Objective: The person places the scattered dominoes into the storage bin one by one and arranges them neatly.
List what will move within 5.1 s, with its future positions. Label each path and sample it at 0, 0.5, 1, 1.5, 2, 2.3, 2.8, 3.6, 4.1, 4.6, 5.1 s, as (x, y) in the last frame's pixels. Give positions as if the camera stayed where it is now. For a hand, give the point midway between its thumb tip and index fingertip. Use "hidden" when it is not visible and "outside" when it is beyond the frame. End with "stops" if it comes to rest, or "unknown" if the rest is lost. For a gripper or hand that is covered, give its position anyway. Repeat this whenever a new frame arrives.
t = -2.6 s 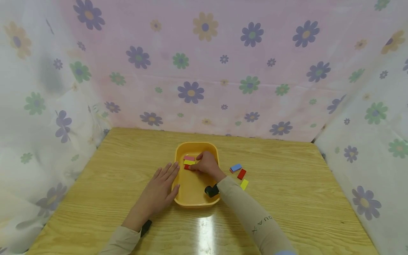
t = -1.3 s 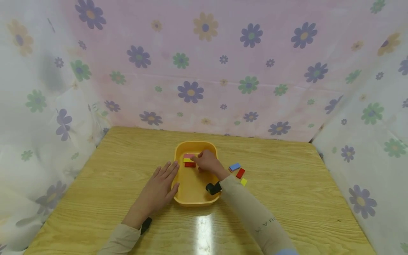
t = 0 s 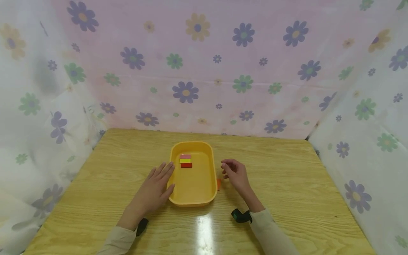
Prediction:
orange domino: (219, 185) (219, 185) (218, 183) (219, 184) (220, 182) (224, 178) (229, 174) (232, 177) (228, 180) (223, 176) (213, 171)
right hand: (218, 163) (215, 179) (215, 182) (214, 183) (216, 182) (220, 178) (226, 175) (228, 177) (226, 179) (222, 175) (210, 170)

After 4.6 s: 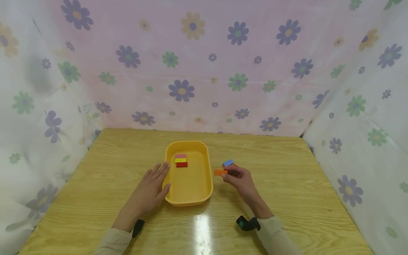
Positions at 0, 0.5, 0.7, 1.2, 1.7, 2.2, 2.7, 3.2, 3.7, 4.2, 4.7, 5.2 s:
orange domino: (220, 173) (209, 168) (205, 165) (196, 161) (189, 155) (183, 168) stops
right hand: (218, 173) (207, 168) (203, 165) (196, 160) (188, 153) (184, 162) (184, 163) (183, 162) (183, 162) (183, 162) (183, 162) (198, 150)

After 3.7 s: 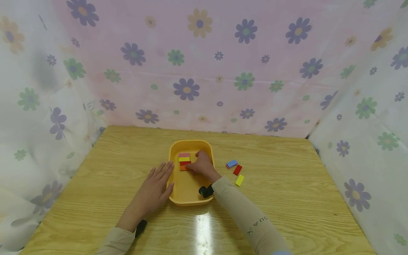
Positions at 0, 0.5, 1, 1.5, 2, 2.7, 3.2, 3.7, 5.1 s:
right hand: (187, 161) (186, 161) (187, 161) (202, 150) (233, 166) (235, 180) (236, 181) (236, 181) (239, 177)

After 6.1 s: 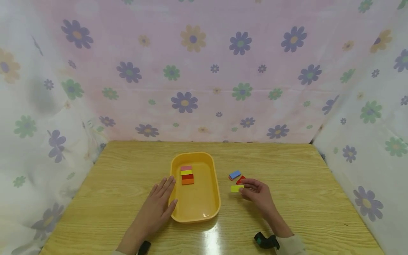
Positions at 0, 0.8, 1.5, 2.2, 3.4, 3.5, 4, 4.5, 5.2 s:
yellow domino: (237, 188) (210, 179) (187, 179) (190, 188) stops
right hand: (236, 186) (211, 176) (185, 173) (188, 180) (189, 180) (189, 179) (189, 179) (187, 179) (196, 165)

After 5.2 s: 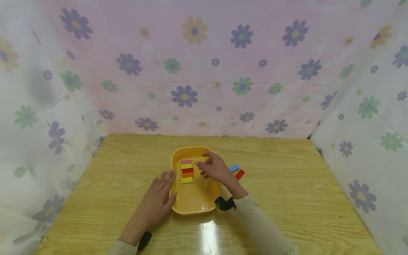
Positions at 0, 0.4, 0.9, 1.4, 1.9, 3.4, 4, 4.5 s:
red domino: (240, 174) (240, 174) (240, 174) (240, 175) (238, 174) (238, 175) (233, 180) (227, 184)
right hand: (195, 159) (226, 159) (241, 173) (237, 175) (238, 175) (236, 176) (232, 178) (227, 180)

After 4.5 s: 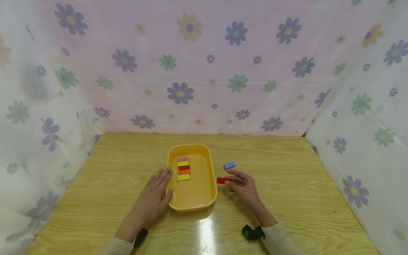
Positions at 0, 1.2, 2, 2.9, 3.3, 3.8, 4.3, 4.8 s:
red domino: (223, 181) (205, 180) (184, 180) stops
right hand: (223, 177) (207, 173) (184, 173) (184, 178) (184, 176) (184, 176) (184, 175) (189, 169)

